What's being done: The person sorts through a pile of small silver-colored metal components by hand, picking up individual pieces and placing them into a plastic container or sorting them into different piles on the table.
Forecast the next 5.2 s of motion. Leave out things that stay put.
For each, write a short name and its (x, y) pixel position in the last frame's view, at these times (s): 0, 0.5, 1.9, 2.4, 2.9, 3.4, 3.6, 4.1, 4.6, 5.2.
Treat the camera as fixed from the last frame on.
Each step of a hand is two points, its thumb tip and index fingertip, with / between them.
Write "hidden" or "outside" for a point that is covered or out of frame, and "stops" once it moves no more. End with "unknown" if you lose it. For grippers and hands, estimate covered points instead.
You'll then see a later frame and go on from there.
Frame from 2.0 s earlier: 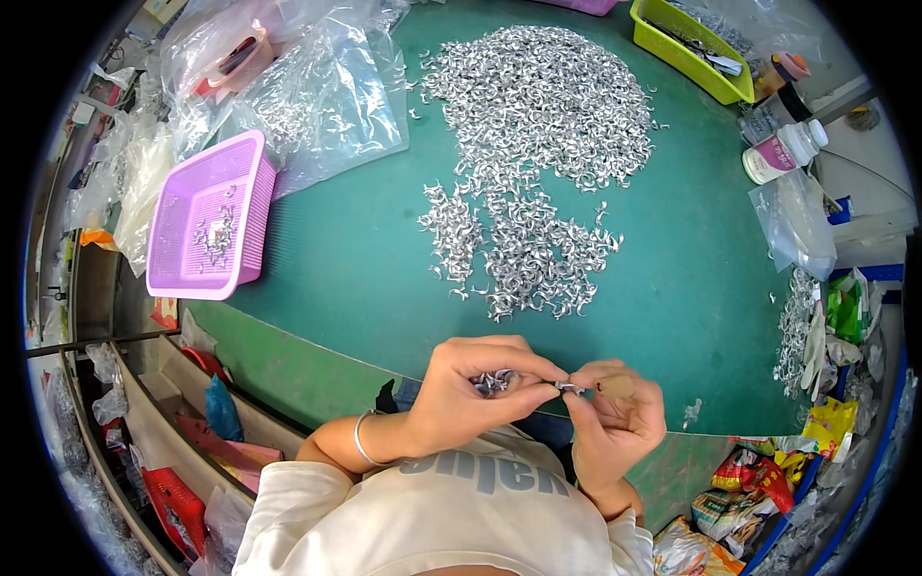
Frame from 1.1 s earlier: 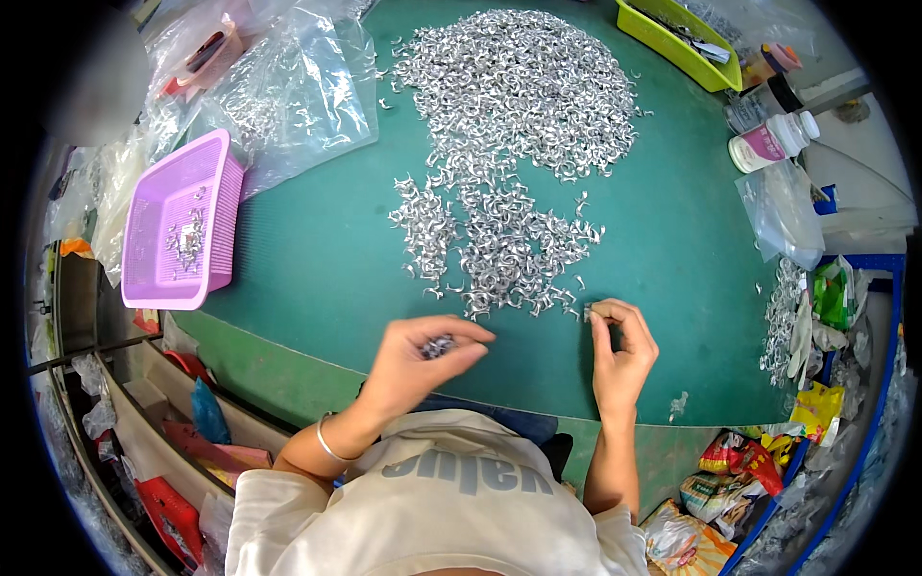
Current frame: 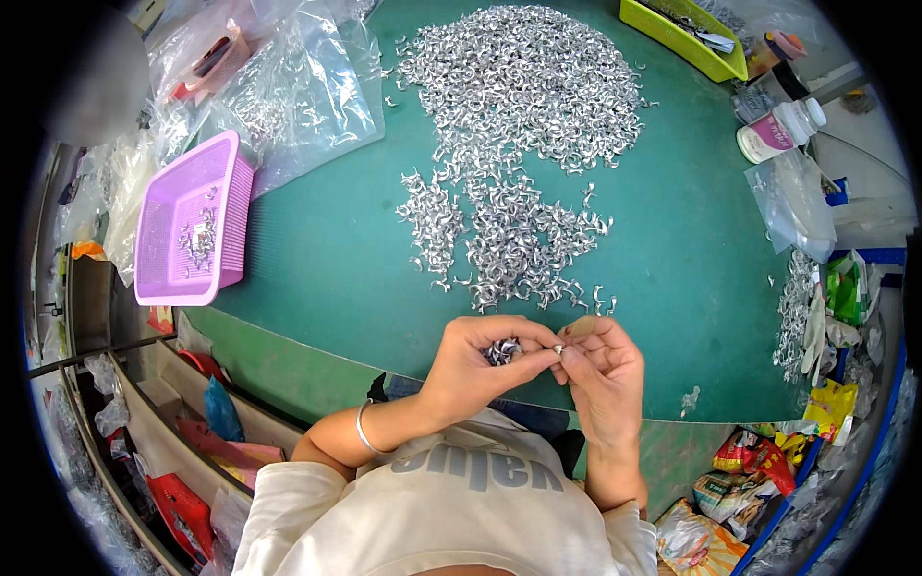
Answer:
handful of small silver metal pieces: (501, 351) (165, 253) (516, 359) (521, 366) (501, 356) (185, 277) (404, 334) (502, 372) (503, 381) (502, 386)
small curved silver metal piece: (558, 348) (174, 222) hidden hidden hidden hidden hidden hidden hidden hidden
small curved silver metal piece: hidden hidden (578, 362) (577, 375) (560, 366) hidden hidden hidden hidden hidden
small curved silver metal piece: hidden hidden (618, 321) (618, 321) (618, 321) (612, 318) (580, 347) (569, 381) (575, 391) (577, 399)
left hand: (546, 357)/(552, 345) (177, 227)/(172, 220) (561, 367)/(568, 355) (566, 380)/(576, 366) (547, 370)/(554, 357) (197, 246)/(189, 234) (452, 330)/(459, 303) (553, 385)/(566, 371) (556, 399)/(559, 386) (552, 406)/(556, 393)
right hand: (565, 352)/(570, 325) (611, 316)/(625, 298) (582, 371)/(617, 346) (579, 388)/(619, 363) (586, 376)/(622, 354) (615, 325)/(624, 311) (582, 347)/(593, 332) (560, 389)/(599, 356) (563, 396)/(606, 368) (565, 402)/(608, 383)

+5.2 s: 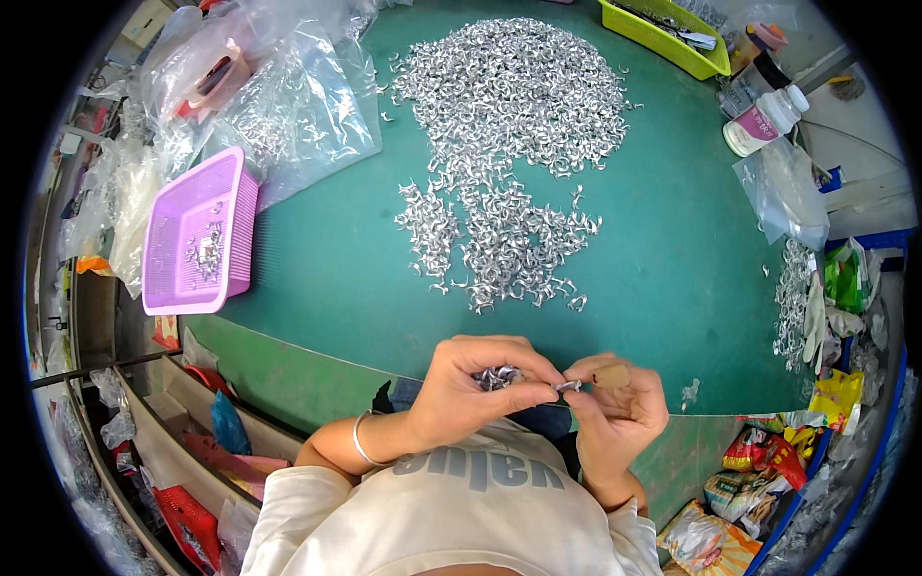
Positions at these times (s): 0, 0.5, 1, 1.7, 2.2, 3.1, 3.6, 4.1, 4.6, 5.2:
handful of small silver metal pieces: (497, 377) (490, 380) (488, 382) (495, 353) (515, 338) (500, 371) (498, 378) (500, 355) (511, 343) (505, 367)
small curved silver metal piece: (569, 386) (565, 387) (563, 395) (521, 337) hidden hidden hidden hidden hidden hidden
small curved silver metal piece: hidden hidden hidden (577, 301) (576, 342) (570, 373) (570, 380) (527, 338) hidden hidden
small curved silver metal piece: hidden hidden hidden hidden hidden hidden hidden hidden (555, 348) (531, 349)
left hand: (547, 396)/(551, 382) (540, 395)/(547, 383) (538, 394)/(545, 383) (507, 330)/(516, 331) (555, 341)/(560, 326) (552, 379)/(560, 362) (557, 385)/(555, 372) (515, 316)/(525, 336) (535, 336)/(552, 341) (522, 339)/(542, 342)
right hand: (560, 392)/(600, 371) (557, 390)/(592, 372) (550, 402)/(590, 383) (586, 317)/(596, 295) (583, 357)/(578, 326) (585, 378)/(569, 364) (581, 382)/(572, 375) (600, 317)/(609, 291) (550, 356)/(564, 338) (609, 324)/(616, 308)

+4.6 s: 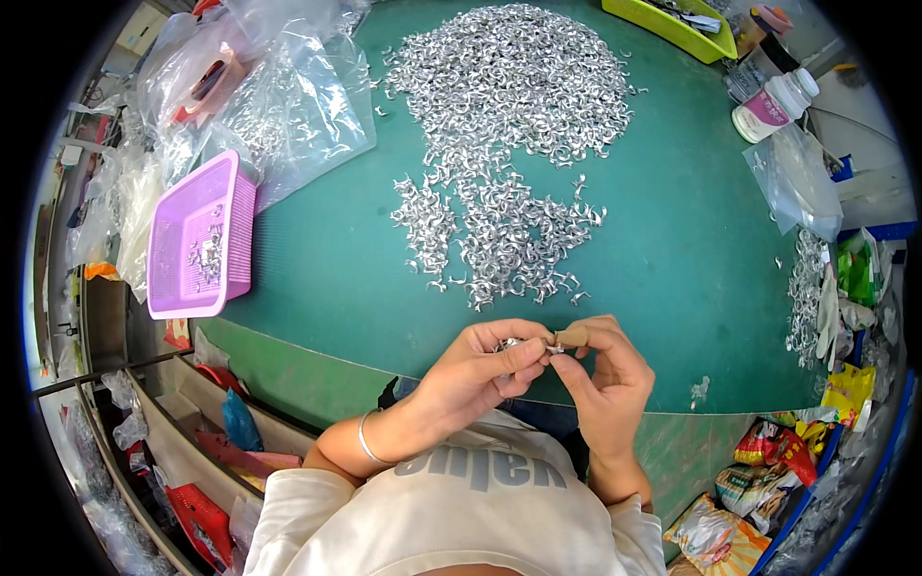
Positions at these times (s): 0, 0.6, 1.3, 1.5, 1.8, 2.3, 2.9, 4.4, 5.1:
handful of small silver metal pieces: (509, 344) (502, 369) (516, 335) (512, 340) (510, 353) (505, 366) (506, 372) hidden (506, 214)
small curved silver metal piece: (555, 348) (529, 350) hidden hidden hidden hidden hidden hidden hidden
small curved silver metal piece: hidden (579, 297) (558, 351) (565, 352) (565, 358) (567, 374) (566, 382) hidden hidden
left hand: (533, 337)/(552, 341) (520, 340)/(541, 343) (548, 334)/(558, 333) (548, 347)/(553, 341) (553, 362)/(557, 357) (553, 380)/(560, 371) (550, 383)/(564, 371) (571, 184)/(572, 188) (523, 167)/(549, 187)
right hand: (550, 357)/(564, 339) (614, 322)/(621, 305) (563, 356)/(586, 316) (564, 362)/(591, 320) (565, 367)/(591, 327) (569, 381)/(596, 349) (563, 393)/(595, 375) (601, 326)/(606, 303) (604, 302)/(610, 279)

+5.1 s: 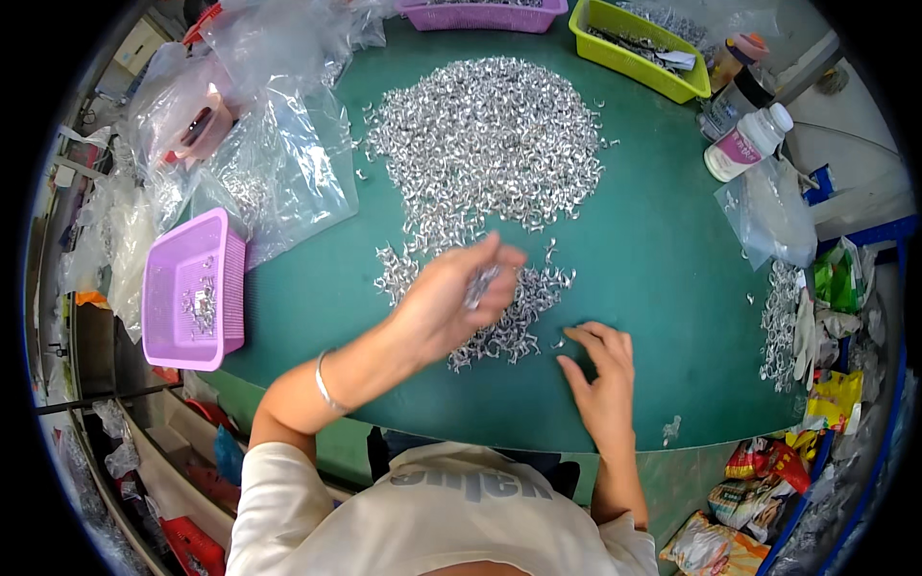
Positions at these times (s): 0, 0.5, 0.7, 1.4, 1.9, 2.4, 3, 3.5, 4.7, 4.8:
handful of small silver metal pieces: (480, 285) (487, 380) (494, 392) (485, 420) (481, 429) (487, 415) (479, 400) (494, 392) (484, 411) (483, 411)
small curved silver metal piece: (558, 343) (564, 358) (541, 387) (544, 426) (544, 433) (505, 406) hidden hidden hidden hidden
small curved silver metal piece: hidden hidden hidden hidden hidden hidden (570, 340) (539, 399) (534, 423) (533, 423)
left hand: (495, 240)/(519, 258) (518, 381)/(525, 371) (535, 398)/(537, 379) (527, 428)/(536, 416) (525, 436)/(532, 426) (506, 388)/(517, 399) (497, 368)/(513, 384) (530, 400)/(537, 394) (527, 419)/(532, 408) (526, 420)/(531, 409)
right hand: (574, 355)/(579, 334) (574, 357)/(577, 348) (547, 381)/(556, 357) (543, 420)/(562, 398) (540, 429)/(565, 410) (578, 336)/(590, 306) (580, 341)/(583, 333) (550, 396)/(564, 378) (541, 426)/(562, 407) (542, 425)/(560, 406)

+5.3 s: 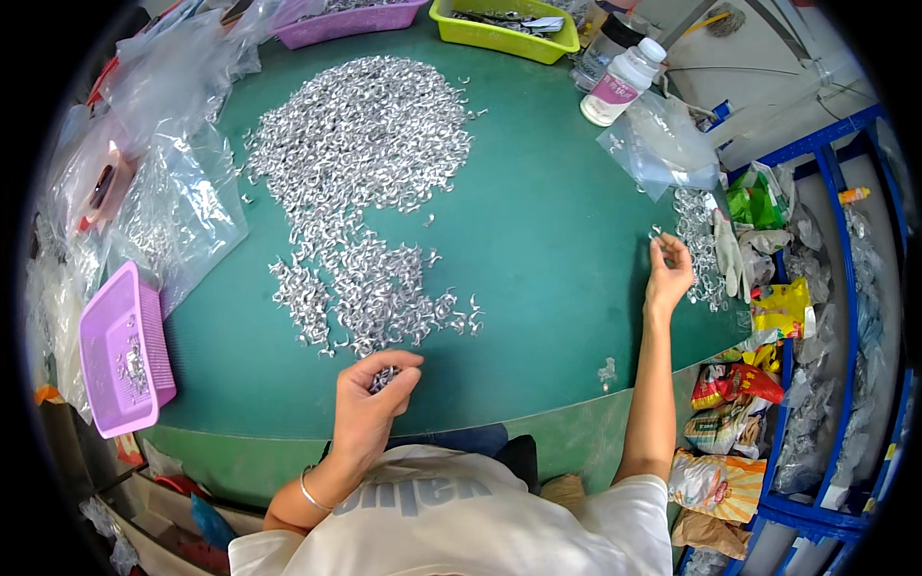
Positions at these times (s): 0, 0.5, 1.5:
handful of small silver metal pieces: (383, 379) (384, 377) (401, 374)
left hand: (414, 372)/(417, 362) (415, 371)/(418, 363) (429, 365)/(439, 360)
right hand: (653, 243)/(661, 236) (650, 244)/(657, 235) (485, 307)/(470, 292)

